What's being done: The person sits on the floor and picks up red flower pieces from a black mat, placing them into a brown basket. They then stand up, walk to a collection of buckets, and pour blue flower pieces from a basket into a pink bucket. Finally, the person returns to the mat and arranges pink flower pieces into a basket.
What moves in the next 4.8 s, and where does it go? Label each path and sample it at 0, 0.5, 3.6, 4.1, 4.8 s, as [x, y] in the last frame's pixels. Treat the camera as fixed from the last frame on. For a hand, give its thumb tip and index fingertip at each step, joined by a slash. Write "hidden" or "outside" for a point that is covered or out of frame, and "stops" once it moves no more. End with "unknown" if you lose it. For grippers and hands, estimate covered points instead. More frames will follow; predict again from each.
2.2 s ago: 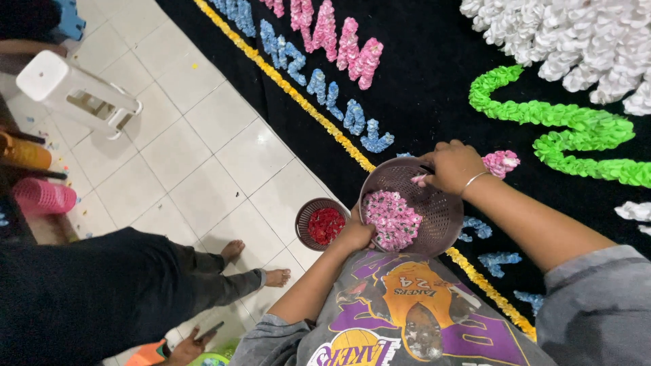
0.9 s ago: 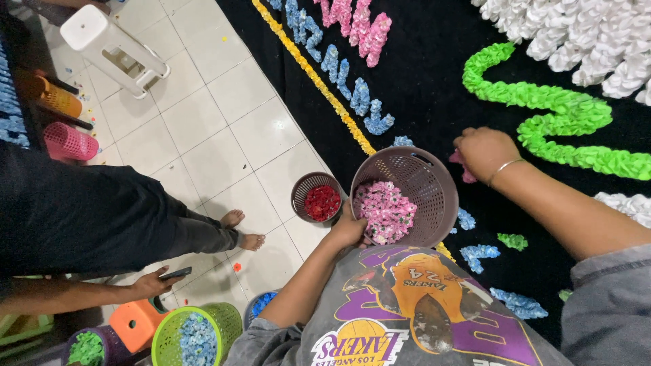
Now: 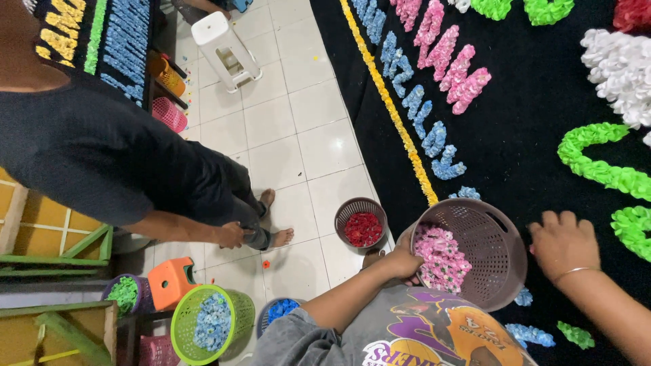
brown plastic basket of pink flowers: [469, 254] [465, 249] [397, 132] [400, 124] [408, 129]
left hand: [427, 256]/[407, 230] [428, 255]/[408, 230] [362, 142]/[353, 135] [367, 136]/[356, 134] [376, 139]/[362, 137]
right hand: [524, 248]/[535, 236] [481, 258]/[482, 232] unknown

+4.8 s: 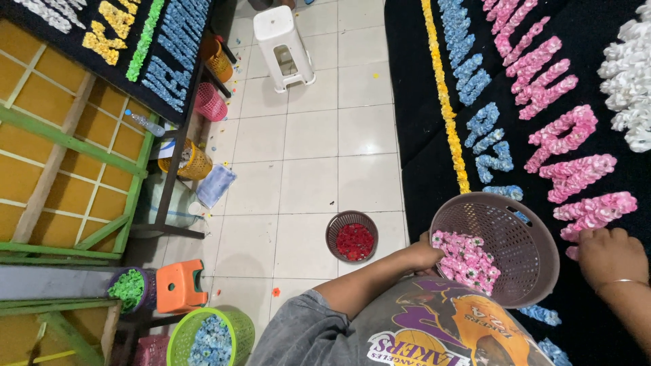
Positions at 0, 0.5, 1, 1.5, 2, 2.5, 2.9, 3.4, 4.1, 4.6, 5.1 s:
brown plastic basket of pink flowers: [494, 250] [487, 246] [491, 252] [489, 252] [484, 248] [484, 249] [484, 249] [482, 249] [482, 249] [481, 249] [488, 251]
left hand: [452, 251]/[429, 230] [444, 252]/[424, 231] [451, 254]/[425, 233] [451, 255]/[424, 235] [448, 253]/[421, 234] [448, 253]/[423, 232] [448, 254]/[420, 235] [447, 255]/[423, 231] [448, 255]/[421, 232] [447, 258]/[415, 234] [434, 259]/[429, 232]
right hand: [571, 253]/[591, 240] [505, 241]/[508, 227] [533, 243]/[537, 236] [525, 248]/[530, 244] [518, 249]/[523, 243] [518, 253]/[522, 247] [519, 254]/[523, 248] [524, 253]/[528, 248] [526, 252]/[530, 248] [525, 269]/[534, 252] [565, 240]/[577, 230]

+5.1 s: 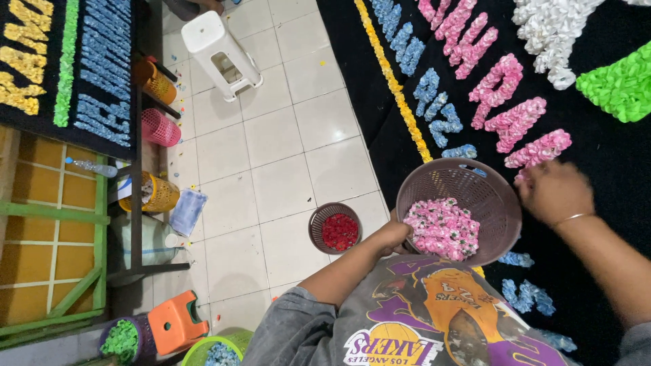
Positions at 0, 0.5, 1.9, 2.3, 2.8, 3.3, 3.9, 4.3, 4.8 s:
brown plastic basket of pink flowers: [458, 211] [473, 215] [470, 218] [473, 220] [459, 219] [460, 224] [460, 225] [449, 204] [438, 170]
left hand: [411, 232]/[401, 206] [426, 227]/[412, 194] [436, 243]/[406, 219] [434, 242]/[411, 216] [426, 238]/[398, 216] [425, 245]/[399, 220] [427, 244]/[399, 220] [421, 222]/[396, 204] [405, 183]/[390, 161]
right hand: [523, 184]/[532, 172] [540, 156]/[536, 153] [498, 186]/[499, 172] [506, 178]/[514, 169] [467, 197]/[476, 193] [529, 203]/[527, 198] [502, 144]/[506, 132] [504, 127]/[507, 126] [523, 108]/[526, 110]

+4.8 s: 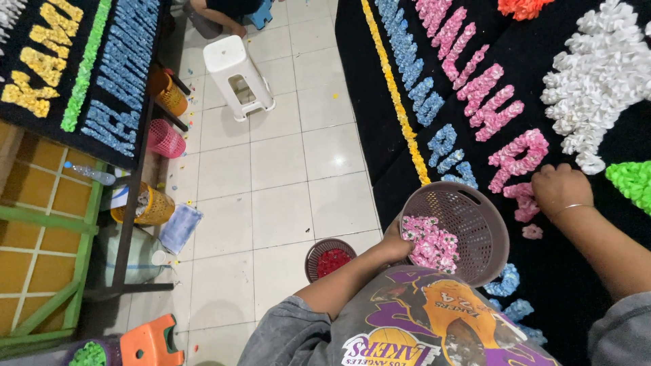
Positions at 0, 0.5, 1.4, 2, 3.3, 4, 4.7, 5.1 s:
brown plastic basket of pink flowers: [454, 234] [442, 222] [439, 219] [440, 228] [439, 226] [422, 221] [418, 204] [437, 201]
bunch of pink flower pieces: [533, 141] [533, 141] [533, 141] [533, 141] [533, 141] [534, 138] [424, 198] hidden
left hand: [419, 244]/[404, 216] [413, 224]/[396, 201] [405, 224]/[395, 197] [408, 229]/[394, 203] [405, 232]/[395, 206] [391, 227]/[377, 204] [385, 214]/[371, 193] [399, 205]/[386, 188]
right hand: [541, 180]/[542, 183] [494, 197]/[508, 192] [514, 210]/[511, 212] [508, 210]/[508, 212] [485, 246]/[496, 228] [523, 152]/[531, 134] [437, 193]/[444, 187] [506, 174]/[508, 174]

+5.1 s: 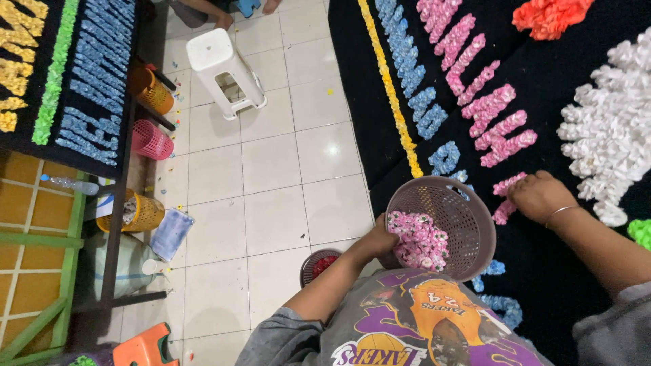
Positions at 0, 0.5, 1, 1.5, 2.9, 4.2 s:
brown plastic basket of pink flowers: [440, 229] [452, 218] [446, 215] [436, 215] [429, 205] [431, 204]
left hand: [400, 234]/[387, 211] [426, 229]/[398, 207] [417, 232]/[390, 209] [408, 235]/[386, 214] [406, 218]/[377, 205] [408, 212]/[381, 199]
right hand: [513, 196]/[516, 196] [494, 189]/[501, 182] [476, 191]/[480, 183] [457, 212]/[456, 200] [497, 125]/[498, 126] [476, 161]/[489, 152]

